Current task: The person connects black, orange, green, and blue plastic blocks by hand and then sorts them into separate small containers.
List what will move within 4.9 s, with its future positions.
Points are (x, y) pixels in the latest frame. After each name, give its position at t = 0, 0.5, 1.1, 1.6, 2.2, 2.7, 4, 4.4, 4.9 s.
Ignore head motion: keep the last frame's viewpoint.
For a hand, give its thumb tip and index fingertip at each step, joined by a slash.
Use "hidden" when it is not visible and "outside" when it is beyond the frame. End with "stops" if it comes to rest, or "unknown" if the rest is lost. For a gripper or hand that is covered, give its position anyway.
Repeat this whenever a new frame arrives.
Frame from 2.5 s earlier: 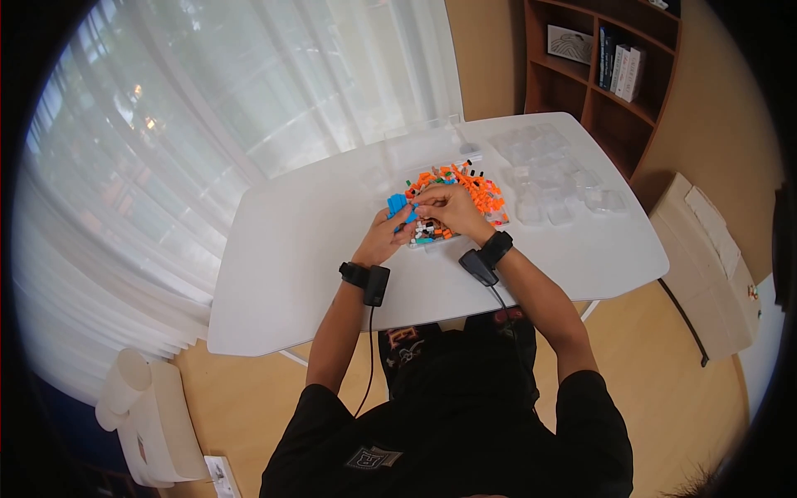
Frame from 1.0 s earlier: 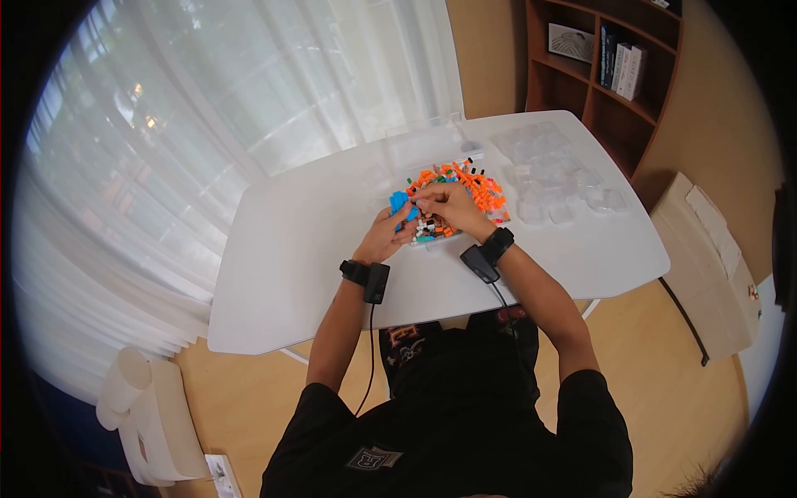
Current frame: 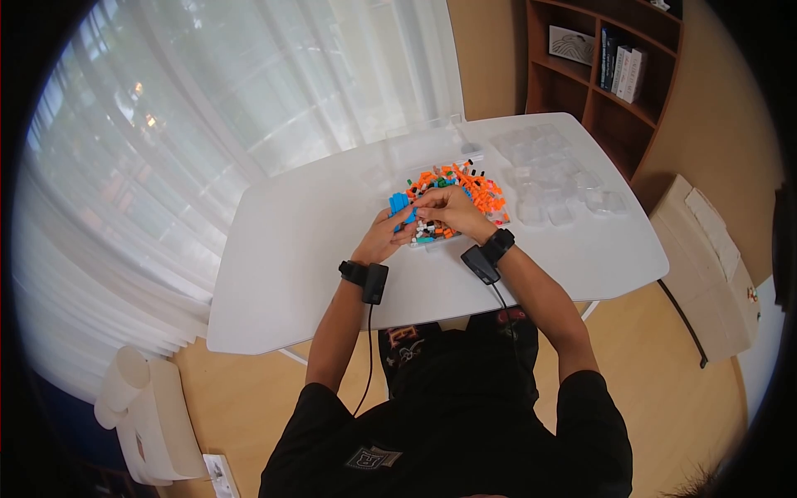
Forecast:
bundle of long blue blocks: (400, 207) (399, 206) (396, 204) (400, 206) (402, 206) (399, 208) (385, 205) stops
small blue block: hidden hidden hidden hidden hidden hidden hidden (422, 210) (424, 183)
left hand: (408, 206)/(412, 216) (408, 207)/(411, 217) (406, 204)/(407, 211) (410, 207)/(414, 216) (410, 207)/(412, 219) (409, 207)/(416, 214) (396, 204)/(400, 208) stops
right hand: (417, 210)/(414, 208) (419, 207)/(414, 204) (428, 197)/(422, 190) (416, 217)/(411, 204) (419, 217)/(413, 206) (424, 211)/(417, 199) (432, 210)/(424, 203) (434, 209)/(425, 202) (431, 185)/(429, 178)

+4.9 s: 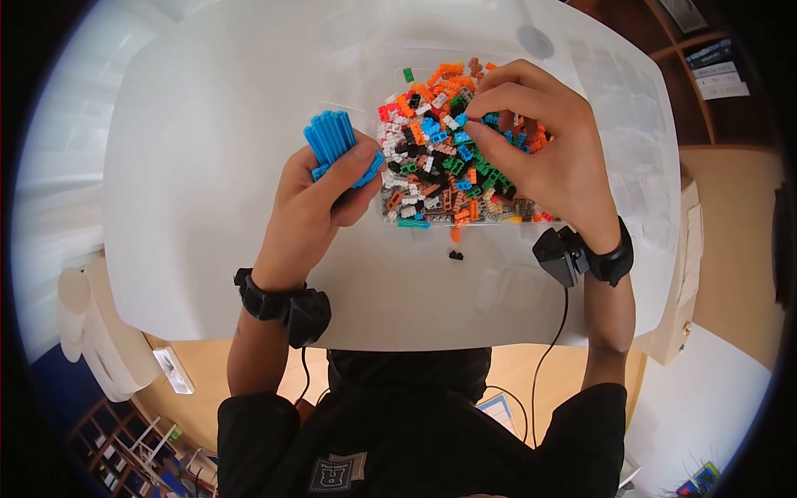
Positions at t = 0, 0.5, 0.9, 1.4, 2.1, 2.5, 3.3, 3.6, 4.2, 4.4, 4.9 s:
bundle of long blue blocks: (334, 142) (333, 143) (337, 145) (342, 148) (338, 147) (363, 165) (370, 174) (373, 179) (368, 166) (363, 159) (366, 156)
small blue block: (462, 120) (533, 81) hidden hidden hidden hidden hidden hidden hidden hidden hidden
left hand: (362, 147)/(373, 160) (363, 147)/(371, 161) (367, 147)/(378, 159) (370, 152)/(380, 161) (367, 154)/(378, 160) (394, 174)/(398, 176) (403, 186)/(414, 190) (401, 199)/(407, 199) (393, 175)/(405, 183) (392, 171)/(408, 185) (395, 165)/(408, 164)
right hand: (478, 131)/(481, 114) (540, 93)/(507, 83) (504, 106)/(472, 104) (453, 146)/(444, 122) (471, 121)/(466, 102) (428, 201)/(424, 174) (421, 217)/(416, 181) (423, 217)/(418, 192) (428, 208)/(414, 167) (450, 168)/(444, 124) (417, 210)/(417, 180)

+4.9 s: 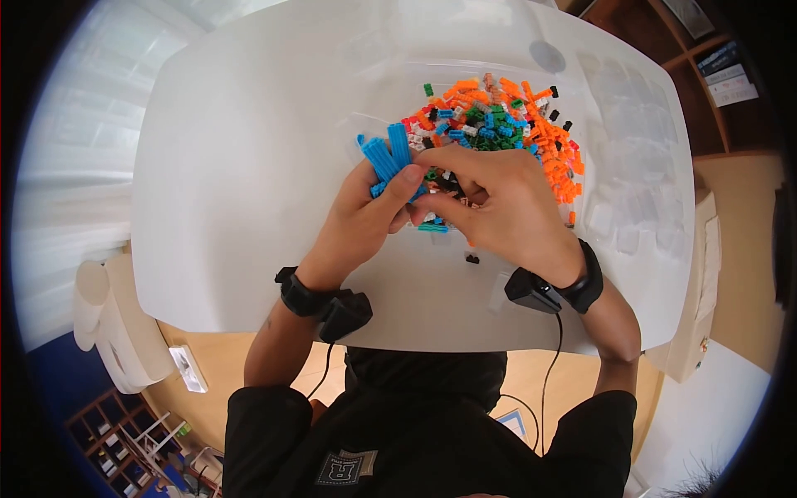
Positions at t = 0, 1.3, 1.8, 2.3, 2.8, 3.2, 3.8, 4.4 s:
bundle of long blue blocks: (389, 157) (373, 157) (377, 163) (369, 154) (380, 158) (387, 161) (385, 163) (374, 161)
left hand: (412, 164)/(424, 165) (406, 168)/(399, 163) (411, 174)/(404, 171) (404, 162)/(401, 160) (414, 163)/(413, 165) (422, 169)/(417, 174) (416, 171)/(418, 174) (406, 173)/(408, 171)
right hand: (430, 202)/(430, 176) (446, 176)/(447, 139) (436, 199)/(432, 178) (426, 201)/(424, 170) (429, 204)/(427, 172) (437, 202)/(438, 184) (435, 198)/(437, 173) (445, 199)/(446, 175)

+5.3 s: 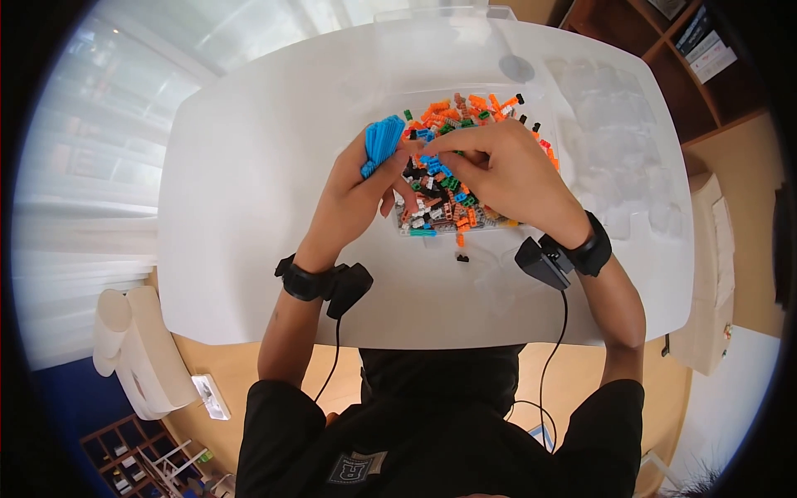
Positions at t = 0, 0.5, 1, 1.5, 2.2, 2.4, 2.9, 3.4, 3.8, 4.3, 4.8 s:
bundle of long blue blocks: (381, 142) (353, 151) (368, 160) (362, 164) (361, 172) (375, 178) (372, 175) (369, 177) (385, 194) (393, 199) (395, 199)
small blue block: hidden hidden hidden hidden hidden hidden (438, 176) (441, 189) (443, 200) (446, 207) (448, 209)
small blue block: hidden hidden hidden hidden hidden hidden (415, 185) (416, 186) (434, 204) (439, 210) (441, 210)
left hand: (400, 150)/(408, 144) (374, 156)/(380, 159) (386, 162)/(388, 184) (384, 164)/(391, 175) (393, 174)/(383, 195) (408, 186)/(411, 193) (406, 185)/(414, 185) (407, 196)/(410, 187) (424, 212)/(424, 200) (430, 217)/(429, 205) (430, 217)/(431, 205)
right hand: (456, 158)/(445, 156) (441, 219)/(431, 216) (446, 225)/(433, 222) (447, 223)/(427, 218) (426, 213)/(427, 210) (425, 195)/(425, 187) (446, 188)/(427, 183) (437, 183)/(432, 175) (447, 210)/(443, 188) (452, 216)/(450, 197) (452, 219)/(451, 201)

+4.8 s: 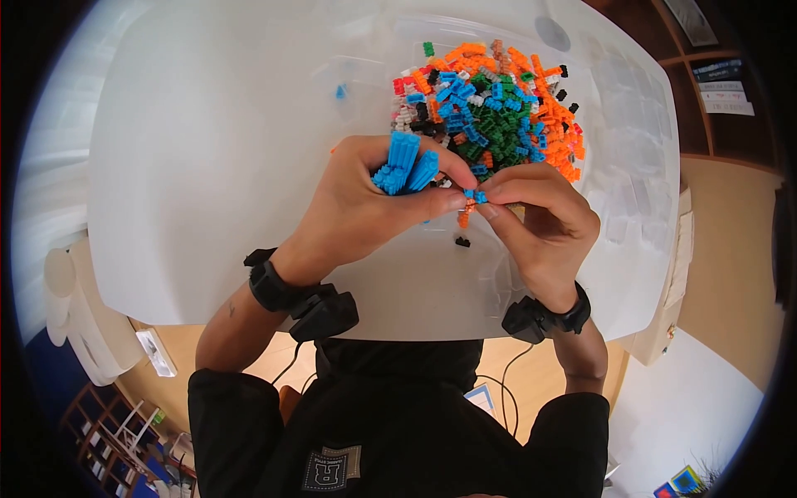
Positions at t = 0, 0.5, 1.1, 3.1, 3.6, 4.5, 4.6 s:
bundle of long blue blocks: (405, 167) (408, 167) (409, 168) (412, 166) (413, 166) (445, 221) (453, 212)
left hand: (453, 202)/(457, 185) (452, 207)/(457, 190) (459, 213)/(459, 192) (465, 214)/(461, 194) (466, 213)/(464, 192) (476, 258)/(472, 255) (477, 256)/(476, 237)
right hand: (480, 208)/(492, 190) (482, 209)/(493, 192) (480, 209)/(491, 192) (479, 210)/(488, 195) (480, 209)/(490, 194) (481, 235)/(476, 197) (489, 232)/(492, 188)

